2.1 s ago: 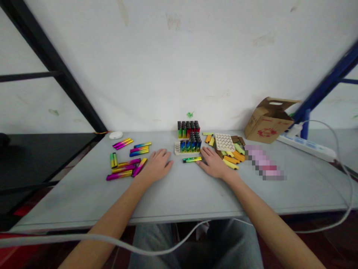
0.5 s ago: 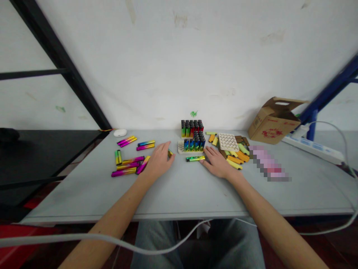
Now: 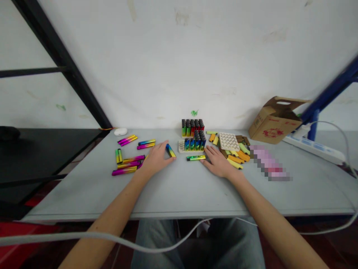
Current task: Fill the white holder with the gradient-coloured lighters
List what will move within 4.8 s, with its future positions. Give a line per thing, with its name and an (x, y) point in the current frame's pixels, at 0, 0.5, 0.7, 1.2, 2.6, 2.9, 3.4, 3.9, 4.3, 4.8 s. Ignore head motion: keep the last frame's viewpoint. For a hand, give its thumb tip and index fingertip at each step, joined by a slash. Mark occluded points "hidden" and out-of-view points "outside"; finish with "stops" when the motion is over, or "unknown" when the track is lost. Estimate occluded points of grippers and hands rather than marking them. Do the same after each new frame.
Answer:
blue-gold gradient lighter: (171, 151) (174, 149) (174, 149) (172, 149) (194, 157) (197, 157) (211, 148) (207, 151) (207, 151) (217, 147)
green-gold gradient lighter: (196, 158) (196, 158) (196, 158) (196, 158) (196, 158) (196, 158) (199, 158) (180, 158) (178, 158) (170, 154)
left hand: (174, 157)/(168, 141) (173, 157)/(175, 140) (172, 157)/(176, 140) (172, 157)/(175, 141) (191, 164)/(188, 167) (192, 164)/(192, 162) (196, 175)/(199, 164) (178, 155)/(179, 153) (177, 160)/(182, 159) (170, 155)/(173, 151)
right hand: (201, 160)/(204, 148) (201, 160)/(203, 148) (201, 160)/(203, 148) (201, 160)/(203, 149) (197, 159)/(196, 157) (198, 156)/(198, 159) (213, 141)/(207, 144) (213, 143)/(202, 145) (210, 144)/(202, 145) (223, 136)/(211, 142)

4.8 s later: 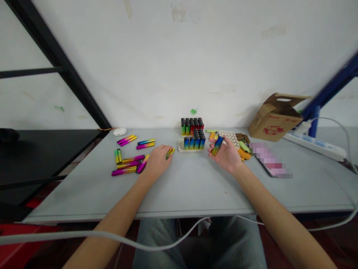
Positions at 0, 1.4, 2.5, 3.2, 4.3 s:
blue-gold gradient lighter: (217, 146) (214, 148) (204, 157) stops
left hand: (170, 154)/(173, 151) (181, 160)/(183, 150) (180, 158)/(179, 146) (179, 157)/(178, 145) (180, 159)/(184, 156)
right hand: (223, 135)/(211, 141) (215, 138)/(210, 147) (204, 139)/(198, 129) (204, 139)/(199, 136) (208, 130)/(205, 126)

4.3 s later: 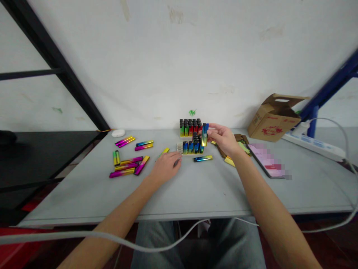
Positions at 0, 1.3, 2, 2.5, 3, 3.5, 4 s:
blue-gold gradient lighter: (205, 134) (203, 138) hidden hidden (200, 142) (204, 136) (202, 139)
left hand: (179, 160)/(183, 158) (176, 158)/(179, 147) stops
right hand: (206, 132)/(203, 127) (200, 135)/(201, 133) (201, 140)/(196, 141) (206, 144)/(195, 134) (200, 146)/(195, 140) (206, 131)/(203, 126) (202, 135)/(201, 130)

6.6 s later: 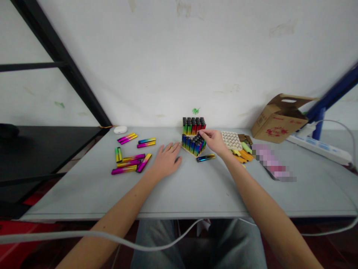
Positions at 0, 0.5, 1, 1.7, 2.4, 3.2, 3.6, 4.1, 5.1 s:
blue-gold gradient lighter: hidden hidden (198, 140) (198, 134) (202, 129) (199, 135) hidden hidden hidden
right hand: (199, 132)/(197, 133) (199, 136)/(194, 135) (196, 135)/(195, 136) (199, 124)/(199, 120) (209, 118)/(210, 116) (201, 125)/(201, 124) (196, 134)/(195, 132) (198, 139)/(191, 140) (196, 141)/(192, 141)

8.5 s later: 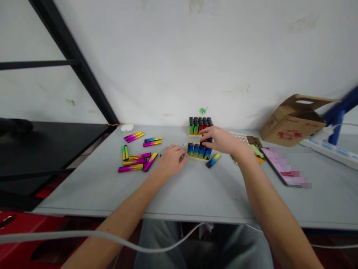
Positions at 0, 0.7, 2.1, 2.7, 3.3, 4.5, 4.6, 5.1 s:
blue-gold gradient lighter: hidden hidden (209, 146) (216, 134) (200, 135) (190, 147) stops
right hand: (204, 144)/(200, 146) (205, 137)/(201, 138) (212, 145)/(209, 143) (220, 126)/(220, 125) (209, 127)/(206, 124) (190, 142)/(187, 140) (191, 143)/(187, 141) (225, 127)/(219, 128)

